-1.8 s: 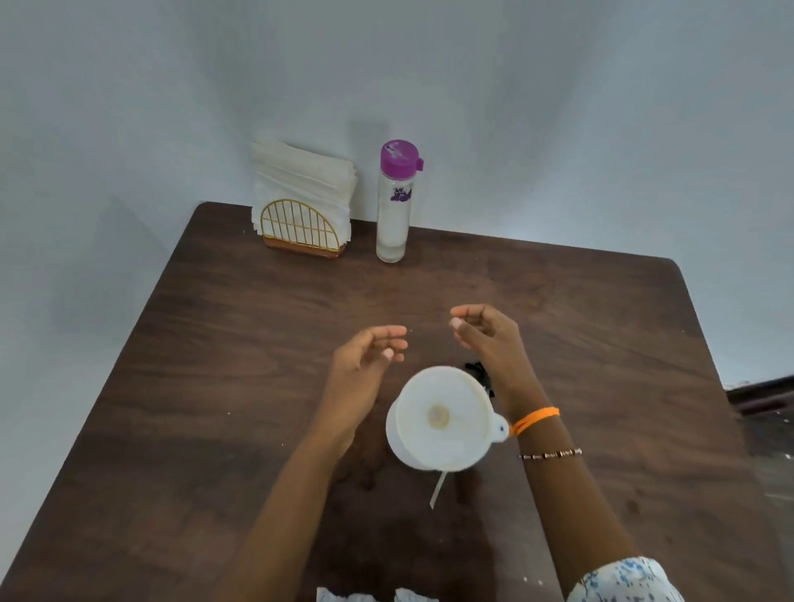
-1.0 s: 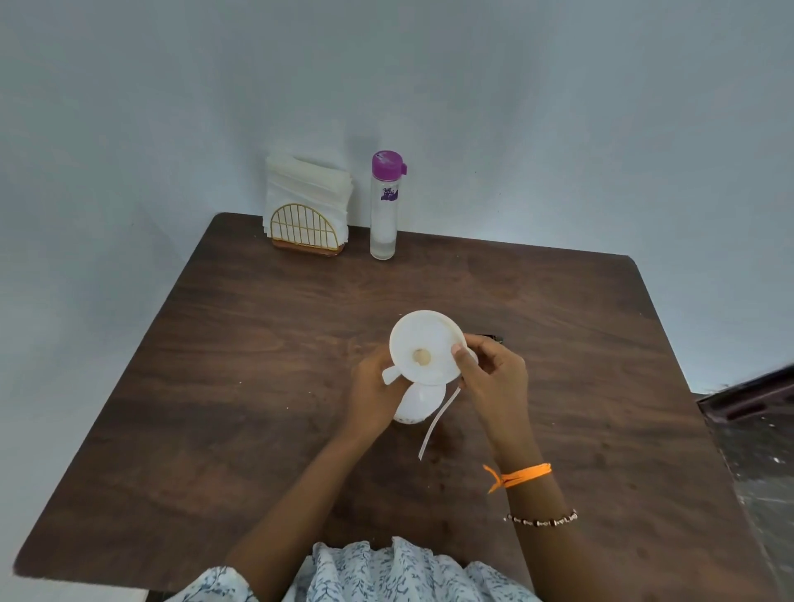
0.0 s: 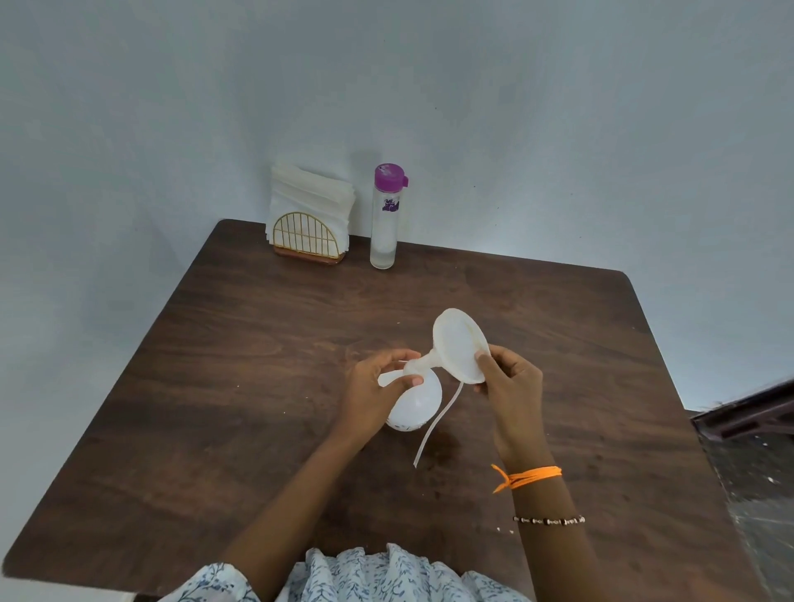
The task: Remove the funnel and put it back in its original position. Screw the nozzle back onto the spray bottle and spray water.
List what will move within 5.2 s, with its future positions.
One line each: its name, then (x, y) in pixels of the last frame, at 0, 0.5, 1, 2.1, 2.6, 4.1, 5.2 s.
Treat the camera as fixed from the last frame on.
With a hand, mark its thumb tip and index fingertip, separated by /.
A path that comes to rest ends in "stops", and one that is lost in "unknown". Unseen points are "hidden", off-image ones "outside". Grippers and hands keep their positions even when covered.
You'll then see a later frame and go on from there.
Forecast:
white plastic funnel: (455, 346) (461, 344) (457, 313) (424, 259) (435, 262) stops
black trigger spray nozzle with tube: (465, 350) (465, 350) (465, 350) (465, 350) (465, 350) (496, 255) (485, 201)
left hand: (421, 374)/(417, 354) (421, 373)/(416, 353) (406, 347)/(412, 340) (400, 289)/(409, 284) (395, 303)/(405, 296) (424, 387)/(417, 361) (420, 384)/(415, 363)
right hand: (478, 352)/(469, 343) (478, 350)/(470, 343) (472, 321)/(462, 317) (441, 258)/(439, 252) (454, 286)/(456, 280) (482, 271)/(489, 267) (468, 238)/(483, 220)

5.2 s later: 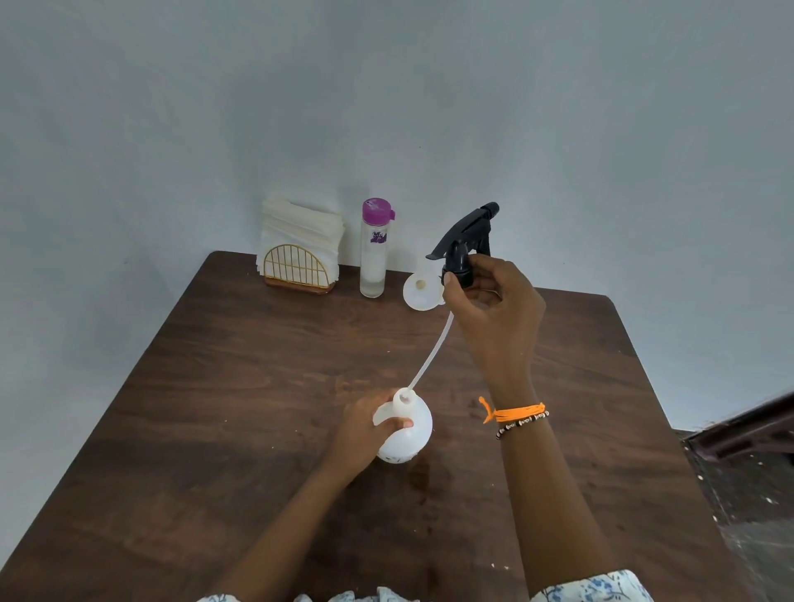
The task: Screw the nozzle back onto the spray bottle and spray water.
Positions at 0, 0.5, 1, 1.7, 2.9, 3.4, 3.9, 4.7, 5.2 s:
black trigger spray nozzle with tube: (464, 238) (423, 336) (417, 363) (413, 372) (406, 372) stops
right hand: (449, 273)/(463, 256) (411, 369)/(419, 347) (408, 392)/(407, 377) (403, 398)/(401, 386) (409, 406)/(404, 379) (383, 399)/(405, 391) (407, 401)/(404, 380) (398, 399)/(404, 390) (386, 402)/(404, 392)

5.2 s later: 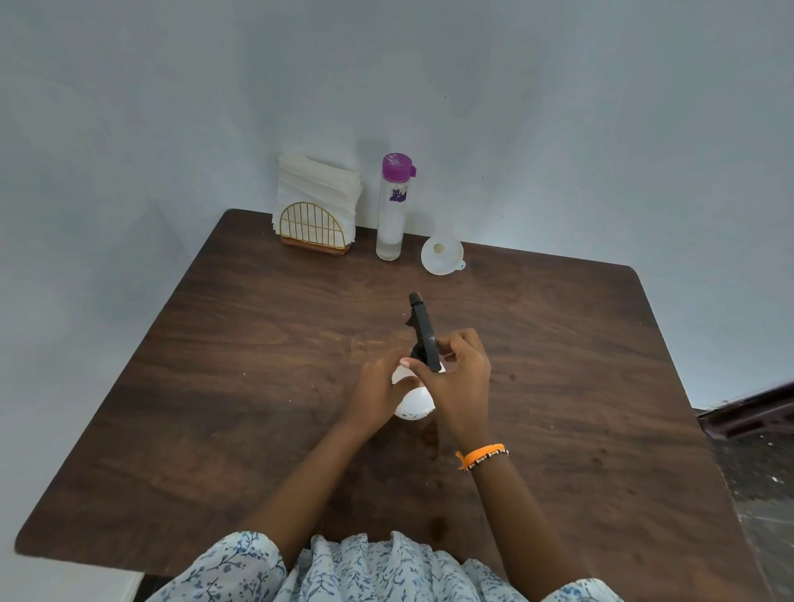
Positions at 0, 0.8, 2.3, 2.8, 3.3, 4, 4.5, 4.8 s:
right hand: (403, 359)/(422, 350) (413, 364)/(419, 346) (426, 360)/(419, 341) (401, 353)/(419, 351) (409, 365)/(415, 344) (419, 361)/(429, 333) (401, 352)/(414, 340) (414, 356)/(414, 338)

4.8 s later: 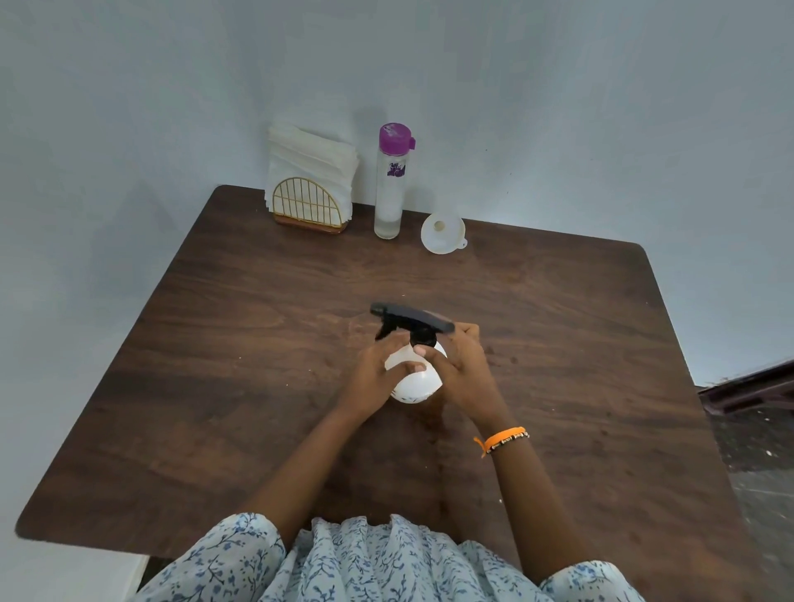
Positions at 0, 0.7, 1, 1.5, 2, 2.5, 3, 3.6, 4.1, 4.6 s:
white spray bottle body: (414, 376) (413, 378) (414, 377) (415, 376) (409, 372) (412, 371) (416, 369) (420, 366) (418, 354) (420, 396)
black trigger spray nozzle with tube: (413, 321) (432, 321) (431, 319) (434, 321) (429, 315) (432, 311) (434, 309) (440, 307) (440, 306) (442, 314)
left hand: (424, 363)/(417, 340) (410, 364)/(419, 342) (421, 365)/(424, 343) (419, 362)/(419, 337) (423, 351)/(411, 332) (422, 352)/(424, 331) (416, 352)/(417, 324) (428, 351)/(433, 321) (424, 349)/(438, 322) (439, 430)/(409, 335)
right hand: (413, 342)/(413, 322) (404, 349)/(430, 334) (417, 347)/(412, 333) (428, 350)/(428, 325) (410, 345)/(420, 322) (414, 333)/(414, 327) (417, 330)/(417, 311) (430, 335)/(425, 329) (426, 337)/(428, 328) (423, 339)/(416, 341)

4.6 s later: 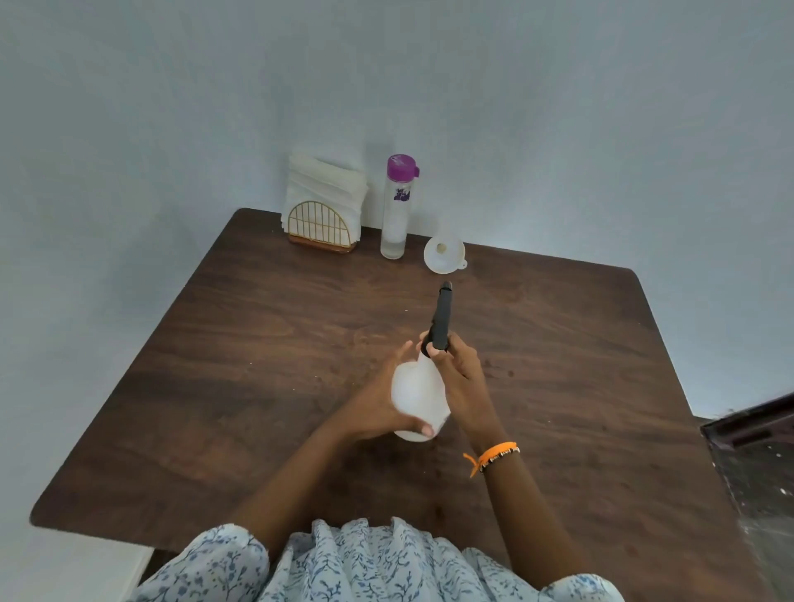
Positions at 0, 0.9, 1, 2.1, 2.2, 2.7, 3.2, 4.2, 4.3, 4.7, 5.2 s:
white spray bottle body: (419, 397) (388, 424) (380, 424) (476, 434) (480, 428) (481, 428) (483, 435) (500, 435) (500, 433) (500, 404) (509, 286)
black trigger spray nozzle with tube: (440, 319) (354, 331) (342, 333) (487, 339) (491, 336) (506, 341) (497, 343) (500, 337) (505, 339) (514, 308) (536, 218)
left hand: (437, 430)/(410, 343) (304, 356)/(318, 369) (296, 361)/(306, 373) (418, 372)/(422, 375) (428, 373)/(432, 374) (435, 379)/(439, 382) (441, 377)/(446, 381) (449, 376)/(454, 382) (448, 375)/(452, 381) (449, 366)/(456, 370) (457, 337)/(464, 340)
right hand: (423, 342)/(416, 345) (332, 351)/(339, 348) (321, 350)/(328, 350) (465, 341)/(461, 353) (469, 337)/(469, 350) (480, 342)/(480, 354) (468, 350)/(472, 359) (480, 329)/(482, 353) (485, 329)/(485, 351) (491, 296)/(491, 312) (504, 231)/(529, 231)

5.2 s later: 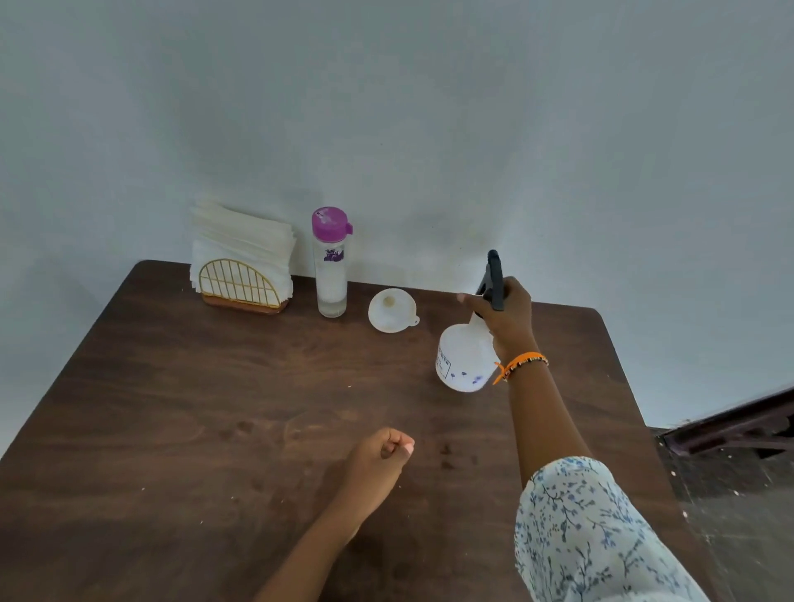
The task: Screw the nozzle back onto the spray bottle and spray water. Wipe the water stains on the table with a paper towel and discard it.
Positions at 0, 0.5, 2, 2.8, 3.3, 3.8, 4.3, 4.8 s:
white spray bottle body: (466, 356) (457, 311) stops
black trigger spray nozzle with tube: (494, 281) (473, 254) stops
white paper towel: hidden hidden hidden hidden (239, 255) (226, 253) (217, 244) (197, 369)
left hand: (406, 440)/(416, 441) (404, 412)/(412, 411) (252, 358)/(264, 348) (212, 310)/(223, 305) (205, 317)/(217, 310) (203, 321)/(214, 313) (204, 329)/(216, 321) (208, 383)/(194, 349)
right hand: (457, 296)/(486, 297) (453, 265)/(468, 262) (281, 343)/(278, 338) (285, 274)/(276, 258) (264, 245)/(267, 244) (266, 237)/(246, 231) (253, 223)/(225, 215) (212, 361)/(200, 341)

